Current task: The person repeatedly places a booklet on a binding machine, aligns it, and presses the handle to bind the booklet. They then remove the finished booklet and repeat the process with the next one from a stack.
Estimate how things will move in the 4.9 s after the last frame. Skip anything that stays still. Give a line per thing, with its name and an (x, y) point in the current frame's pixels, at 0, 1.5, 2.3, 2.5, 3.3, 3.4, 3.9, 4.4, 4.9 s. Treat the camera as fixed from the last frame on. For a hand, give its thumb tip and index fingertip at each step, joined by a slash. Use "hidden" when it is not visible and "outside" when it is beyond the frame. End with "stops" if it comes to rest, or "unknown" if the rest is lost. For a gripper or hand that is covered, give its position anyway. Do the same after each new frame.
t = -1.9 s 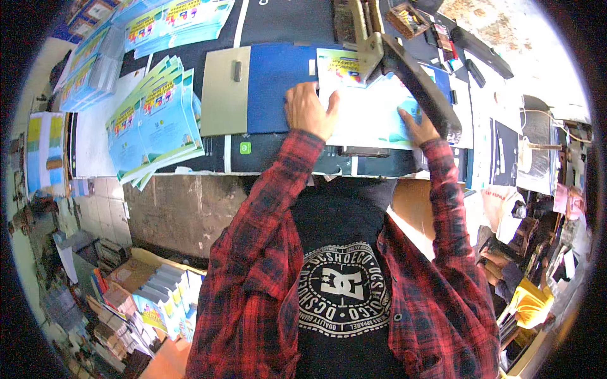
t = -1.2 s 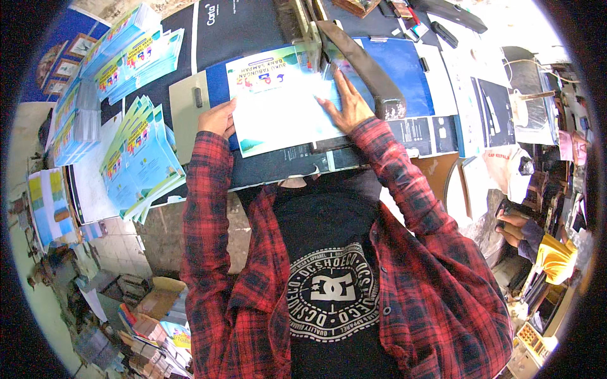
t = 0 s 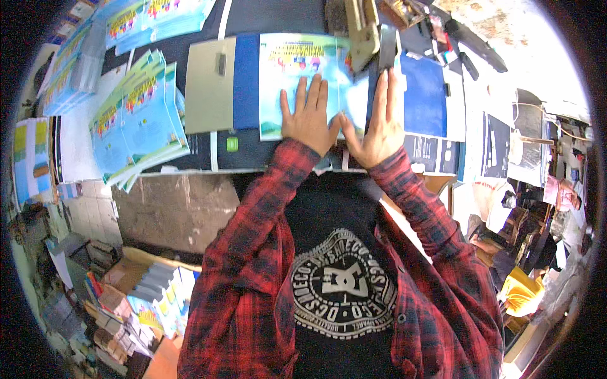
binding machine lever handle: (384, 71) (429, 79) (383, 71) (426, 87) stops
light blue printed booklet: (334, 87) (307, 82) (302, 84) (300, 84) (169, 106) (145, 112) (141, 123) stops
light blue printed booklet: hidden hidden hidden hidden (492, 136) (492, 136) (485, 139) (499, 159) (472, 183)
left hand: (338, 115)/(321, 81) (308, 108)/(287, 78) (306, 107)/(283, 79) (305, 107)/(283, 79) (111, 128)/(115, 121) (91, 135)/(96, 132) (79, 205)/(68, 169) (439, 173)/(437, 121) (359, 175)/(328, 129)
right hand: (347, 116)/(391, 71) (437, 60)/(427, 53) (335, 115)/(381, 68) (397, 75)/(397, 36) (461, 125)/(475, 128) (466, 130)/(482, 136) (461, 132)/(474, 140) (478, 149)/(476, 158) (418, 143)/(424, 144)

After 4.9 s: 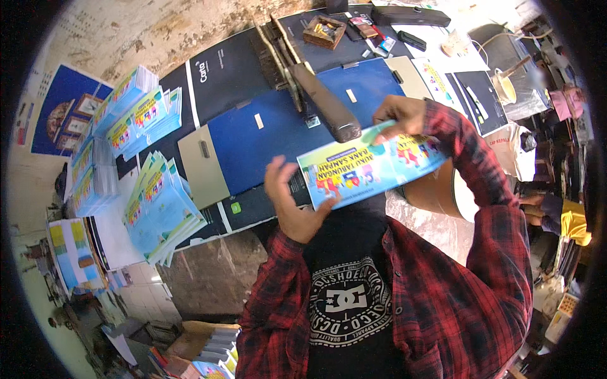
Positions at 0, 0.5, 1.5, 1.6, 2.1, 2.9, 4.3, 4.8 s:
light blue printed booklet: (375, 166) (365, 166) (349, 113) (361, 110) (358, 111) (331, 122) (322, 123) (303, 129)
left hand: (336, 198)/(297, 170) (329, 183)/(315, 169) (288, 119)/(290, 121) (293, 117)/(296, 119) (293, 115)/(295, 116) (330, 143)/(304, 121) (333, 140)/(318, 114) (303, 151)/(290, 126)
right hand: (377, 146)/(388, 143) (362, 141)/(367, 134) (353, 101)/(365, 76) (360, 101)/(375, 77) (354, 101)/(371, 73) (348, 84)/(359, 54) (397, 96)/(416, 79) (377, 103)/(382, 84)

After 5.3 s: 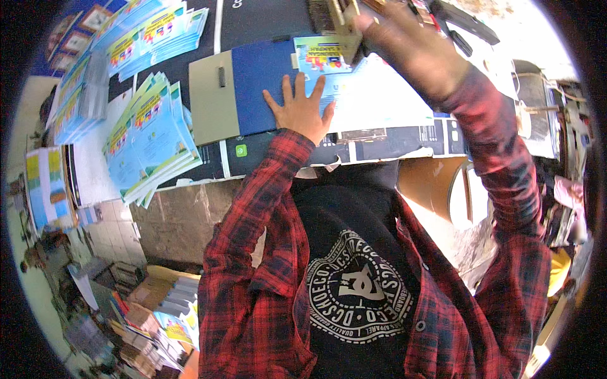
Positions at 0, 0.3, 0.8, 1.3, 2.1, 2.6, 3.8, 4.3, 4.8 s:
binding machine lever handle: (403, 59) (380, 70) (412, 70) (413, 69) (413, 69) (413, 69) (413, 69) (413, 69) (394, 65)
light blue printed booklet: (365, 85) (372, 85) (366, 85) (347, 87) (328, 87) (333, 87) (338, 86) (303, 89) (301, 89)
left hand: (331, 104)/(321, 77) (337, 108)/(330, 79) (332, 103)/(323, 77) (293, 75)/(296, 78) (297, 90)/(282, 64) (342, 111)/(325, 78) (347, 113)/(332, 77) (314, 113)/(296, 80) (310, 112)/(292, 80)
right hand: (380, 48)/(361, 6) (345, 111)/(384, 64) (386, 62)/(373, 24) (378, 101)/(396, 77) (355, 101)/(372, 71) (397, 22)/outside (406, 82)/(407, 71) (391, 68)/(382, 70) (376, 75)/(355, 33)

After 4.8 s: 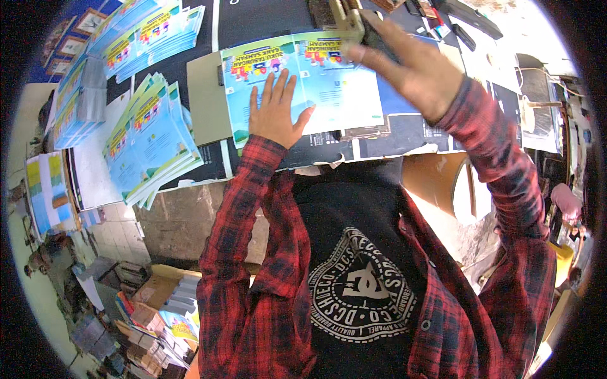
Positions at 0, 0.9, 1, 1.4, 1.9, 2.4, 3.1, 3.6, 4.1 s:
binding machine lever handle: (398, 62) (416, 63) stops
light blue printed booklet: (302, 85) (310, 84) (309, 85) (253, 105) (153, 140) stops
light blue printed booklet: hidden hidden hidden hidden (478, 115) (475, 112) (420, 161) (392, 85) (379, 84)
left hand: (312, 109)/(292, 76) (286, 92)/(262, 73) (254, 88)/(229, 85) (168, 123)/(169, 117) (95, 165)/(94, 159) (328, 283)/(339, 228) (386, 161)/(381, 154) (341, 86)/(343, 82) (287, 90)/(288, 90)
right hand: (379, 71)/(356, 28) (412, 36)/(404, 17) (391, 63)/(392, 45) (410, 105)/(417, 82) (480, 115)/(492, 118) (476, 111)/(490, 114) (439, 135)/(444, 131) (399, 95)/(414, 74) (388, 83)/(402, 62)

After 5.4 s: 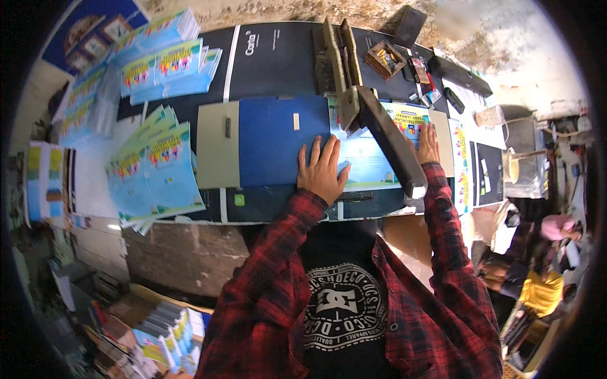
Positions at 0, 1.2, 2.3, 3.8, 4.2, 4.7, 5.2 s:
light blue printed booklet: (381, 144) (380, 140) (357, 143) (355, 145) (310, 145) (319, 145) (325, 143)
left hand: (347, 168)/(337, 141) (344, 165)/(333, 138) (329, 163)/(318, 140) (306, 134)/(307, 138) (249, 134)/(249, 141) (308, 156)/(296, 128) (333, 164)/(313, 133)
right hand: (402, 139)/(426, 122) (409, 108)/(389, 99) (428, 95)/(430, 86) (383, 161)/(392, 139) (332, 161)/(353, 129) (345, 159)/(363, 130) (396, 97)/(385, 63)

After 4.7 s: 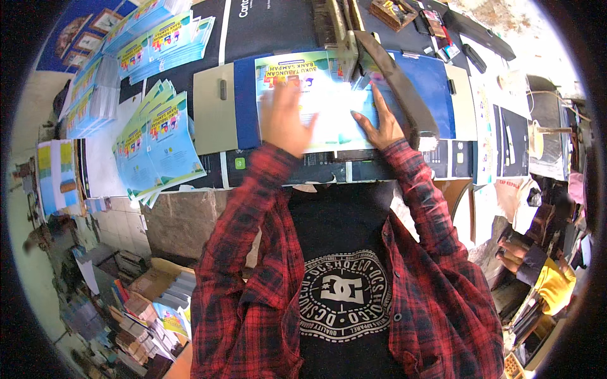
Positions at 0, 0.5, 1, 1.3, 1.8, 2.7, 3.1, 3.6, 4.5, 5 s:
binding machine lever handle: (400, 90) (400, 90) (371, 82) (387, 90) (420, 78) (420, 78) (379, 84) (396, 87) stops
light blue printed booklet: (327, 101) (333, 99) (333, 100) (331, 100) (326, 99) (300, 100) (301, 98) (298, 103) (154, 144) (159, 142)
left hand: (314, 113)/(298, 83) (343, 121)/(319, 88) (343, 129)/(323, 94) (342, 121)/(318, 89) (338, 122)/(315, 88) (309, 122)/(285, 91) (313, 125)/(288, 94) (303, 121)/(281, 92) (113, 153)/(110, 156) (172, 131)/(158, 120)
right hand: (358, 117)/(377, 86) (405, 38)/(387, 1) (340, 126)/(372, 75) (366, 110)/(376, 59) (414, 84)/(411, 82) (400, 31)/(396, 15) (339, 128)/(368, 74) (415, 6)/(395, 13) (445, 168)/(451, 152) (481, 146)/(495, 147)

